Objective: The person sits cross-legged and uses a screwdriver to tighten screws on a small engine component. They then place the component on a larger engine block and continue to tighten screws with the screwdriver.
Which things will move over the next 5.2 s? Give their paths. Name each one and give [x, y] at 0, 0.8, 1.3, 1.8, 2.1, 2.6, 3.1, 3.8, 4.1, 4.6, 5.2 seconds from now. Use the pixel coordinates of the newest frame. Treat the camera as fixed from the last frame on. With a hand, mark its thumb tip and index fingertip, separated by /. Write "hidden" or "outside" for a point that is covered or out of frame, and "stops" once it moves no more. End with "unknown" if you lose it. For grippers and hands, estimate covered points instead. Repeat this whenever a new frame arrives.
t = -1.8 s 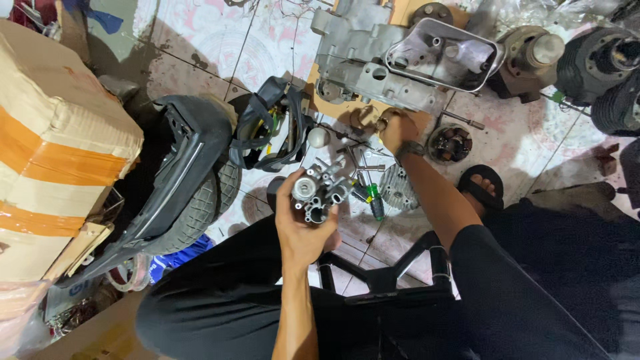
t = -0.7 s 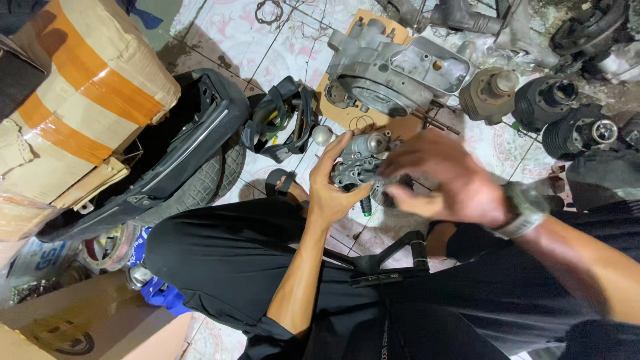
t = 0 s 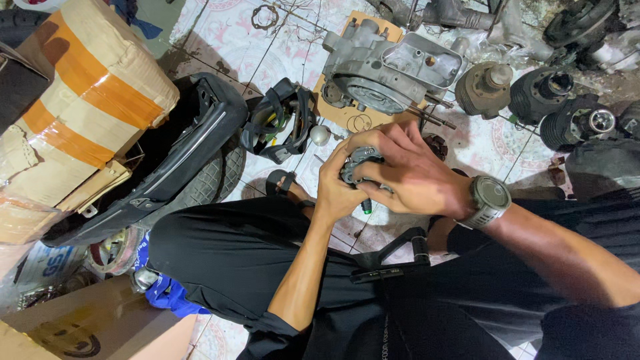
small silver carburetor: [362, 165] [473, 38] [451, 24] [433, 36] [435, 34] [442, 29] [435, 37] [412, 53] [408, 54] [409, 54] [417, 51]
left hand: [387, 178]/[367, 141] [435, 42]/[446, 31] [423, 39]/[415, 27] [405, 47]/[403, 35] [407, 48]/[404, 37] [411, 49]/[407, 38] [410, 50]/[411, 42] [385, 65]/[387, 61] stops
right hand: [363, 186]/[360, 180] [458, 70]/outside [445, 42]/outside [431, 54]/[437, 15] [430, 50]/[435, 14] [441, 41]/outside [436, 54]/[439, 19] [411, 69]/[416, 36] [410, 71]/[413, 39] [412, 73]/[415, 40] [415, 68]/[426, 32]

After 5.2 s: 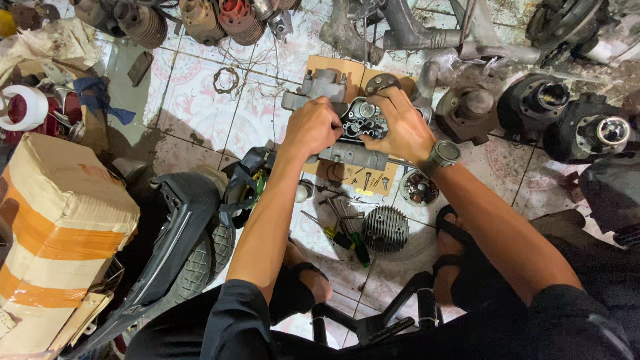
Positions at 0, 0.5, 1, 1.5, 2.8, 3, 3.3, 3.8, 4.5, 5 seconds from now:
small silver carburetor: [364, 119] [363, 118] [365, 119] [369, 117] [364, 120] [365, 120] [364, 120] [350, 127] stops
metal T-handle socket wrench: [345, 214] [345, 214] [345, 214] [345, 214] [345, 214] [345, 214] [345, 214] [345, 214] [345, 214] [332, 203]
left hand: [338, 131]/[341, 128] [338, 130]/[341, 128] [339, 130]/[339, 126] [341, 128]/[340, 124] [341, 134]/[339, 130] [339, 133]/[340, 130] [333, 127]/[336, 125] [271, 145]/[277, 134] [260, 177]/[266, 172] [263, 179]/[270, 173]
right hand: [366, 136]/[367, 101] [366, 135]/[368, 99] [365, 133]/[370, 99] [370, 130]/[372, 94] [365, 136]/[366, 95] [367, 135]/[369, 103] [367, 134]/[373, 102] [337, 208]/[334, 206] [335, 214]/[340, 216] [322, 220]/[332, 221]

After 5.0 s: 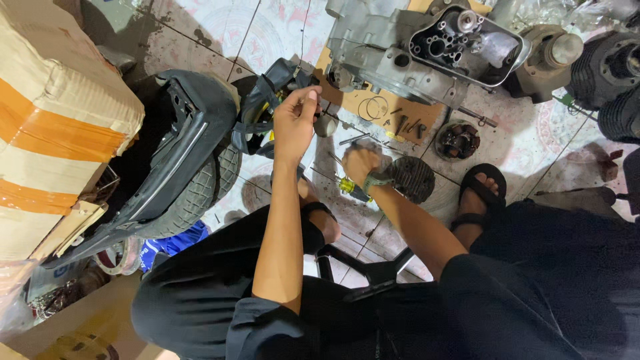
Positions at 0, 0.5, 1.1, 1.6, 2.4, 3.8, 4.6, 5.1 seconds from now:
metal T-handle socket wrench: [356, 143] [358, 139] [359, 141] [510, 12] [440, 26] [435, 38] [435, 43] [430, 40]
left hand: [311, 94]/[320, 89] [337, 90]/[345, 86] [359, 65]/[368, 59] [407, 37]/[423, 26] [411, 41]/[426, 31] [433, 48]/[436, 43] [429, 55]/[430, 44] [423, 51]/[432, 40]
right hand: [344, 159]/[352, 162] [352, 150]/[360, 150] [363, 150]/[362, 134] [502, 35]/[511, 14] [445, 42]/[450, 28] [436, 50]/[437, 45] [431, 55]/[440, 45] [430, 53]/[439, 37]

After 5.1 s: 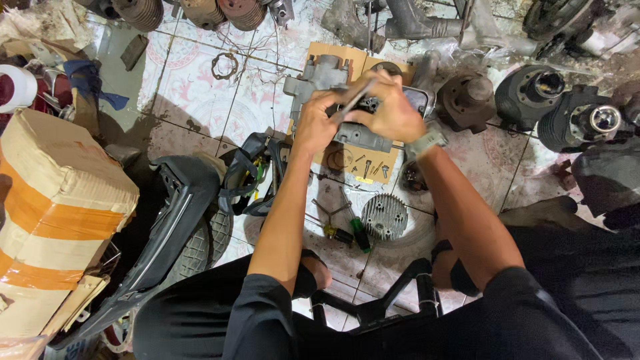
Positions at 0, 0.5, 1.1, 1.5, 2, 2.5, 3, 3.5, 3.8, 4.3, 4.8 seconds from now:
right hand: [344, 114]/[346, 103] [379, 122]/[409, 122] [371, 116]/[358, 87] [377, 117]/[364, 80] [354, 107]/[344, 104] [360, 91]/[350, 84] [355, 100]/[350, 97] [355, 105]/[379, 106] [357, 99]/[325, 102] [362, 98]/[384, 107] [364, 95]/[385, 114]

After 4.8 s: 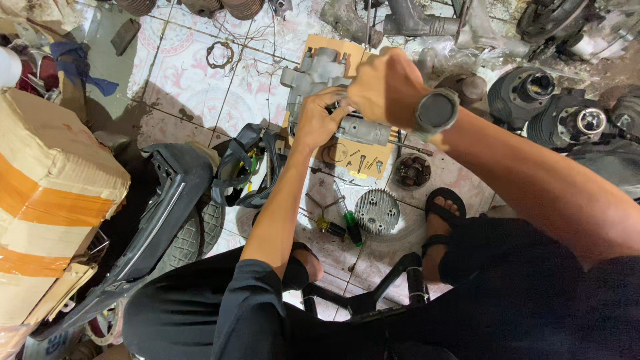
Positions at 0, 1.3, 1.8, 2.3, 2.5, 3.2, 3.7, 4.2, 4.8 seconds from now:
metal T-handle socket wrench: [344, 88] [351, 106] [357, 104] [353, 94] [356, 105] [352, 104] [356, 106] [352, 101] [363, 104]
right hand: [365, 86]/[385, 105] [350, 90]/[363, 96] [363, 81]/[338, 72] [361, 69]/[358, 68] [367, 87]/[348, 78] [358, 86]/[364, 85] [364, 94]/[347, 76] [359, 78]/[344, 73] [382, 84]/[333, 74]

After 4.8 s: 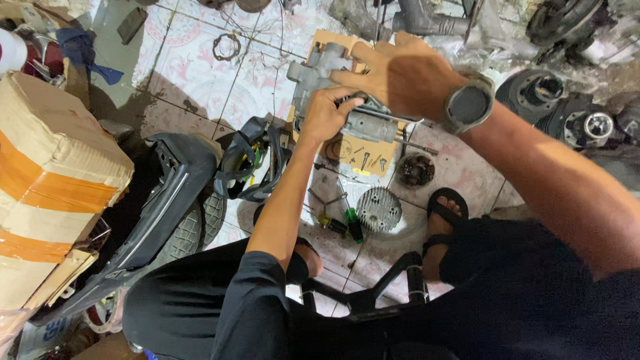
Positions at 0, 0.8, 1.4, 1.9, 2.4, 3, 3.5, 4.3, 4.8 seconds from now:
metal T-handle socket wrench: [370, 99] [364, 105] [359, 95] [372, 99] [365, 97] [346, 84] [357, 100] [365, 103] [350, 96]
left hand: [361, 99]/[361, 91] [358, 100]/[361, 96] [360, 100]/[361, 88] [364, 101]/[361, 93] [363, 100]/[361, 93] [358, 100]/[359, 107] [360, 99]/[349, 107] [359, 100]/[360, 95] [357, 100]/[362, 97]
right hand: [391, 79]/[342, 68] [360, 90]/[356, 82] [368, 102]/[364, 76] [362, 87]/[338, 75] [369, 78]/[351, 73] [344, 96]/[380, 92] [353, 92]/[364, 89] [363, 81]/[350, 73] [359, 110]/[374, 101]

